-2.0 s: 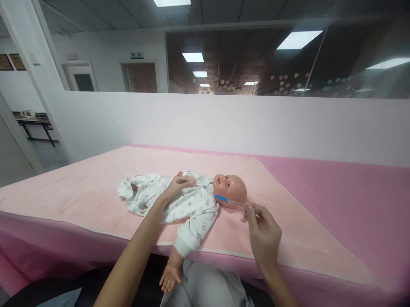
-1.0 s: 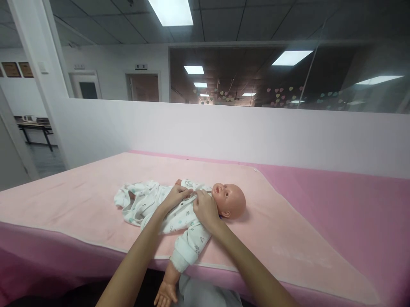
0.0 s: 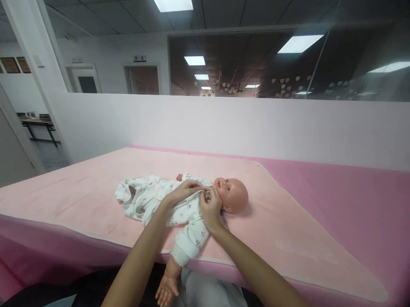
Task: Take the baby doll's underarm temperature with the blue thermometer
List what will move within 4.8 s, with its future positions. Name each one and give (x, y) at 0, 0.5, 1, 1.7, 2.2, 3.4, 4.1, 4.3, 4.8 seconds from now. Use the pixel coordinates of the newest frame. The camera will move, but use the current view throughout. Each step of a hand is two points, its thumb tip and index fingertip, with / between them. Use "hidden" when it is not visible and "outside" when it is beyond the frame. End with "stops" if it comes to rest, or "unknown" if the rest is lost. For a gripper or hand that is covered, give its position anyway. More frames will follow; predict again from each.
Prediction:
left hand: (202, 189)/(207, 189) (201, 187)/(203, 189) (201, 198)/(206, 188) (200, 191)/(205, 189) (200, 190)/(203, 189) (197, 190)/(198, 193) (199, 189)/(203, 183) stops

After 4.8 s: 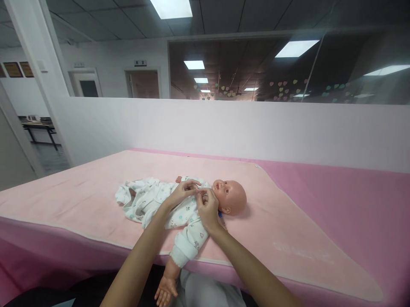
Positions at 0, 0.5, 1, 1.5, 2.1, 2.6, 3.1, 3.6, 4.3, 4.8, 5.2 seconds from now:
left hand: (200, 190)/(202, 185) (199, 190)/(201, 185) (198, 189)/(200, 186) (198, 189)/(200, 189) (177, 197)/(183, 195) (181, 200)/(186, 195) (182, 200)/(186, 196) (179, 198)/(183, 196) (178, 197)/(183, 196) (178, 199)/(182, 195) (168, 203)/(172, 200)
right hand: (200, 194)/(198, 193) (199, 194)/(198, 192) (200, 195)/(198, 191) (202, 192)/(198, 190) (188, 191)/(183, 190) (188, 197)/(185, 196) (188, 197)/(187, 196) (187, 194)/(184, 195) (189, 192)/(185, 193) (187, 194)/(183, 194) (174, 201)/(173, 200)

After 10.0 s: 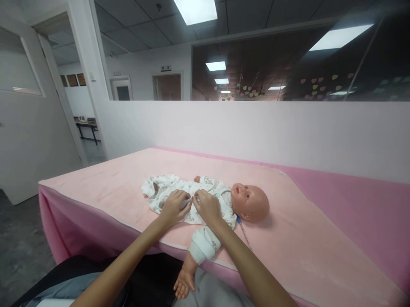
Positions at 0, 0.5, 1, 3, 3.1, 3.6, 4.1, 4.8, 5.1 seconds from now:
right hand: (195, 196)/(196, 196) (195, 196)/(196, 197) (194, 196)/(196, 196) (199, 180)/(191, 181) (192, 186)/(187, 186) (191, 195)/(190, 196) stops

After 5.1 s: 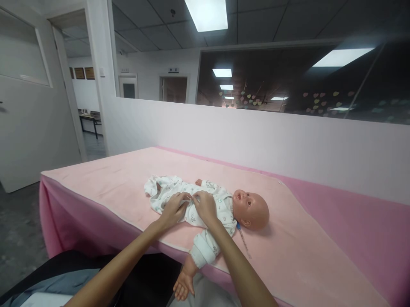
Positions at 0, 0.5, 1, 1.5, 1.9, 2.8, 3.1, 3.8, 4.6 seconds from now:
blue-capped thermometer: (243, 239) (243, 239) (243, 239) (243, 239) (243, 239) (243, 239) (243, 239) (265, 206) (267, 206)
left hand: (187, 202)/(192, 199) (189, 198)/(192, 192) (190, 195)/(192, 195) (199, 202)/(198, 200) unknown
right hand: (194, 196)/(193, 198) (202, 198)/(200, 196) (217, 199)/(214, 201) (212, 209)/(211, 200) (212, 212)/(211, 199) (209, 213)/(211, 200) (239, 237)/(246, 223) (290, 200)/(300, 225) (283, 190)/(304, 216)

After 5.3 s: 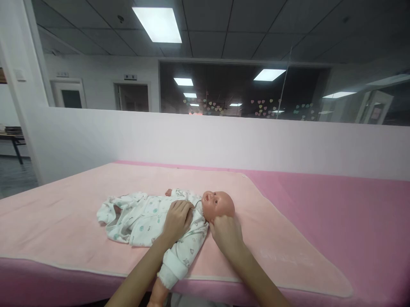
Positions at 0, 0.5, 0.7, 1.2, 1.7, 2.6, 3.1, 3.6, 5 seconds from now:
blue-capped thermometer: (218, 221) (217, 235) stops
left hand: (190, 210)/(195, 209) (186, 207)/(189, 206) (185, 206)/(189, 205) (184, 207)/(190, 202) (185, 206)/(189, 205) (178, 210)/(178, 214) (175, 212)/(179, 214) (178, 212)/(183, 211) (176, 212)/(180, 210)
right hand: (214, 220)/(215, 230) (191, 210)/(184, 201) (191, 209)/(184, 200) (192, 206)/(190, 193) (192, 205)/(190, 198) (195, 211)/(191, 212) (195, 210)/(190, 212) (190, 208)/(185, 202) (182, 209)/(180, 212)

